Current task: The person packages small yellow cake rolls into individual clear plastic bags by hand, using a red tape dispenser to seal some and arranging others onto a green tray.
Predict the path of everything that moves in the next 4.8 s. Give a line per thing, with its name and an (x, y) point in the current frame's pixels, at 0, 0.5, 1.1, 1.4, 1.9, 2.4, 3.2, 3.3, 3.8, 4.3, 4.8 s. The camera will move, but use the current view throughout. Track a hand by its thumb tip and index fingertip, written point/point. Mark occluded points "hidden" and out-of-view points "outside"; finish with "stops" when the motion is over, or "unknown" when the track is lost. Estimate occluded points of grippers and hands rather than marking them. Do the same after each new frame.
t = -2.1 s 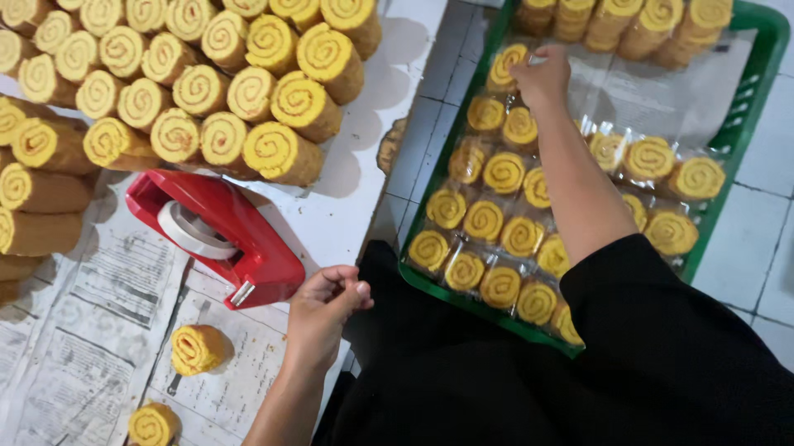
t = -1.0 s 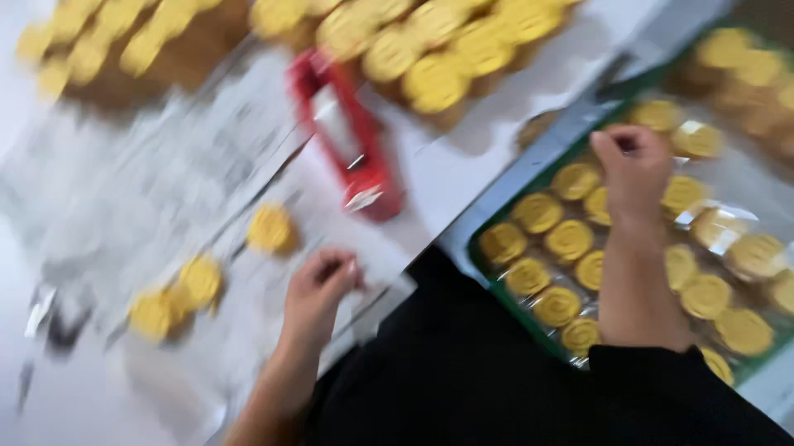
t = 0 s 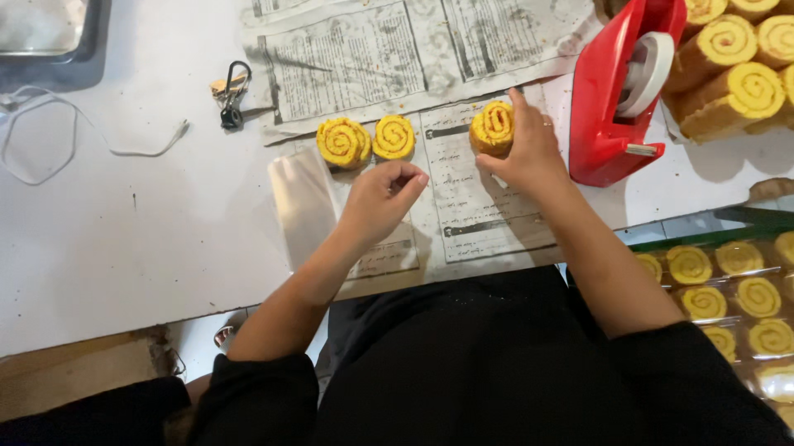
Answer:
tall stack of cake roll slices: hidden hidden outside outside outside (432, 31) stops
tall stack of cake roll slices: hidden hidden outside outside outside outside outside outside (493, 24) (486, 16) (486, 16)
left hand: (425, 179)/(422, 176) (378, 50)/(391, 49) outside outside outside outside/(406, 19) outside outside outside outside outside
right hand: (479, 162)/(513, 88) (441, 61)/(452, 36) (414, 10)/(421, 0) outside (437, 6)/(432, 3) (475, 15)/(492, 0) outside outside (521, 50)/(505, 53) outside outside

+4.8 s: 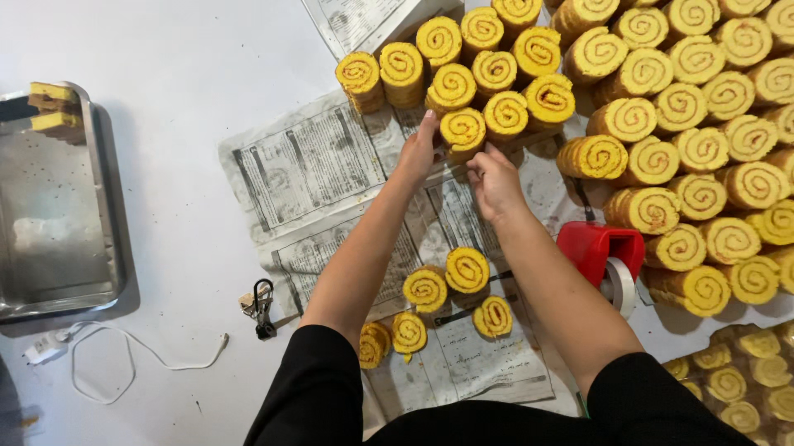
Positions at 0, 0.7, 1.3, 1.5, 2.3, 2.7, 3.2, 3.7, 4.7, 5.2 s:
yellow cake roll slice: (408, 332) (408, 332) (408, 332) (408, 332) (408, 332) (408, 332) (408, 332) (408, 332) (405, 327) (360, 350)
tall stack of cake roll slices: (462, 131) (526, 254) (515, 255) stops
tall stack of cake roll slices: (506, 116) (506, 116) (506, 116) (506, 116) (508, 123) (488, 288) (454, 328) stops
left hand: (435, 111)/(446, 127) (514, 214)/(516, 233) (476, 148)/(489, 173) (473, 122)/(479, 135) (487, 122)/(489, 116) (449, 304)/(465, 267) (424, 343)/(432, 319) (378, 316)/(387, 306) (392, 309)/(407, 300) (339, 336)/(359, 331)
right hand: (466, 162)/(475, 132) (540, 284)/(535, 264) (532, 233)/(541, 205) (506, 164)/(513, 157) (504, 157)/(505, 136) (509, 354)/(504, 284) (470, 369)/(463, 324) (465, 380)/(445, 347) (406, 370)/(427, 337) (377, 400)/(380, 355)

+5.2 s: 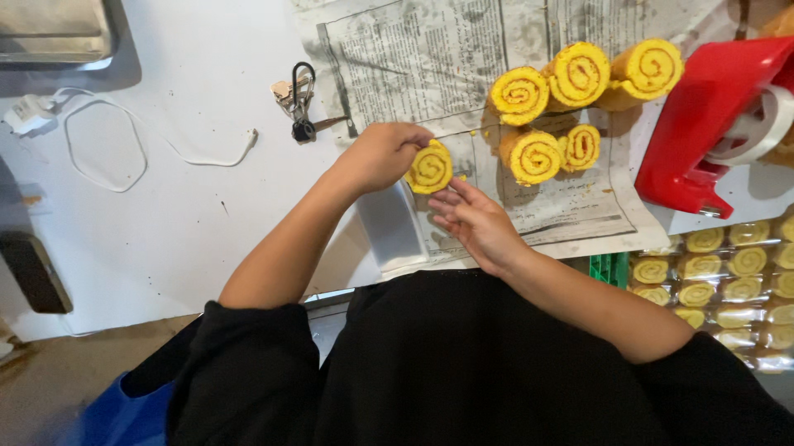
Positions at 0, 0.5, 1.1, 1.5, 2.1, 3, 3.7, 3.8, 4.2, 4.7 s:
yellow cake roll slice: (429, 167) (421, 166) (420, 167) (427, 165) (422, 150) (427, 123) (430, 114) stops
short stack of cake roll slices: (425, 176) (420, 181) (419, 182) (426, 180) (421, 165) (424, 137) (429, 127) stops
left hand: (411, 145)/(432, 146) (389, 152)/(401, 137) (382, 162)/(390, 144) (400, 171)/(408, 150) (399, 157)/(402, 128) (392, 127)/(399, 105) outside outside outside outside
right hand: (446, 219)/(448, 179) (437, 208)/(439, 166) (440, 207)/(435, 165) (440, 206)/(440, 160) (428, 193)/(431, 147) (440, 162)/(440, 127) outside outside outside outside

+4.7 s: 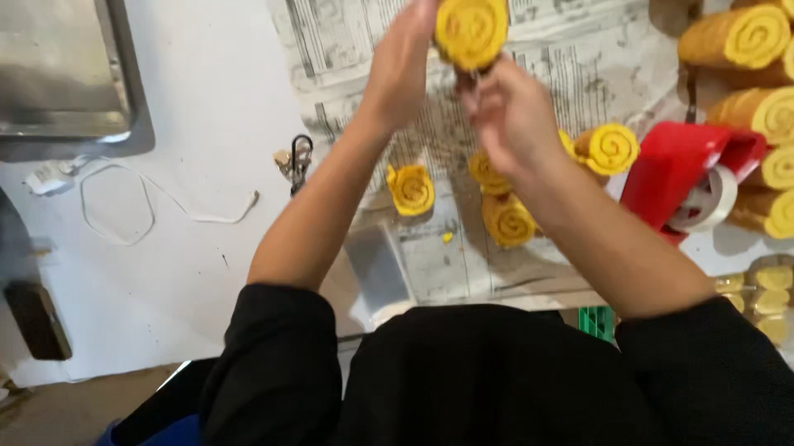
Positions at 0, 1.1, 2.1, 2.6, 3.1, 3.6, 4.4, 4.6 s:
tall stack of cake roll slices: (470, 30) (452, 225) stops
tall stack of cake roll slices: hidden hidden outside (484, 31) (446, 123) (446, 131) stops
left hand: (427, 16)/outside (407, 195)/(424, 178) outside (434, 1)/(467, 0) (397, 96)/(428, 99) outside outside outside
right hand: (477, 87)/(472, 66) (544, 240)/(526, 189) outside (477, 67)/(470, 48) (462, 115)/(439, 125) outside/(575, 10) outside outside

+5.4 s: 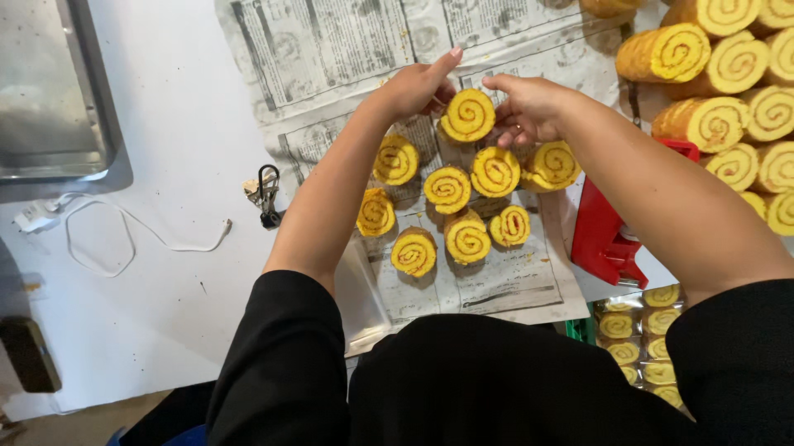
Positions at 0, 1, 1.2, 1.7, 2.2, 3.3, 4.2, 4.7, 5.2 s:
tall stack of cake roll slices: (468, 115) (458, 179) stops
tall stack of cake roll slices: hidden outside outside outside (532, 119) hidden (516, 186) stops
clear plastic bag: hidden hidden hidden hidden hidden (426, 296) (427, 331) (446, 302) (450, 315)
left hand: (460, 50)/(452, 104) outside outside outside (513, 69)/(505, 106) (404, 306)/(406, 296) (401, 324)/(397, 317) (447, 299)/(453, 284) (437, 309)/(441, 287)
right hand: (480, 80)/(481, 127) outside outside (551, 15)/outside (562, 78)/(545, 100) (447, 272)/(449, 264) (437, 334)/(431, 305) (492, 268)/(524, 233) (490, 274)/(513, 231)

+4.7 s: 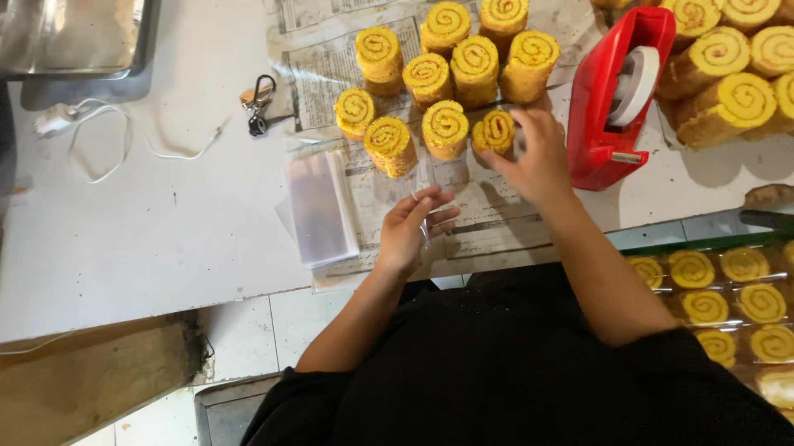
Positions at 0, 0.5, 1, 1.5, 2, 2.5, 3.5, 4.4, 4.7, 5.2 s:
yellow cake roll slice with red jam: (495, 131) (496, 154) (493, 175) (493, 181) (447, 184) (460, 206) stops
clear plastic bag: (428, 211) (431, 220) (430, 219) (426, 205) (441, 192) (450, 207) stops
left hand: (428, 201)/(437, 190) (416, 208)/(422, 185) (420, 206)/(430, 184) (417, 206)/(422, 176) (416, 204)/(425, 176) (433, 210)/(445, 191) (439, 213)/(450, 194) (440, 207)/(453, 195) (440, 203)/(455, 194) (448, 211)/(453, 197)
right hand: (477, 150)/(513, 116) (477, 173)/(504, 132) (493, 169)/(503, 156) (497, 188)/(502, 166) (446, 207)/(467, 161) (474, 159)/(467, 158) (467, 225)/(467, 153) (472, 209)/(462, 212) (475, 207)/(463, 212) (466, 217)/(491, 165)

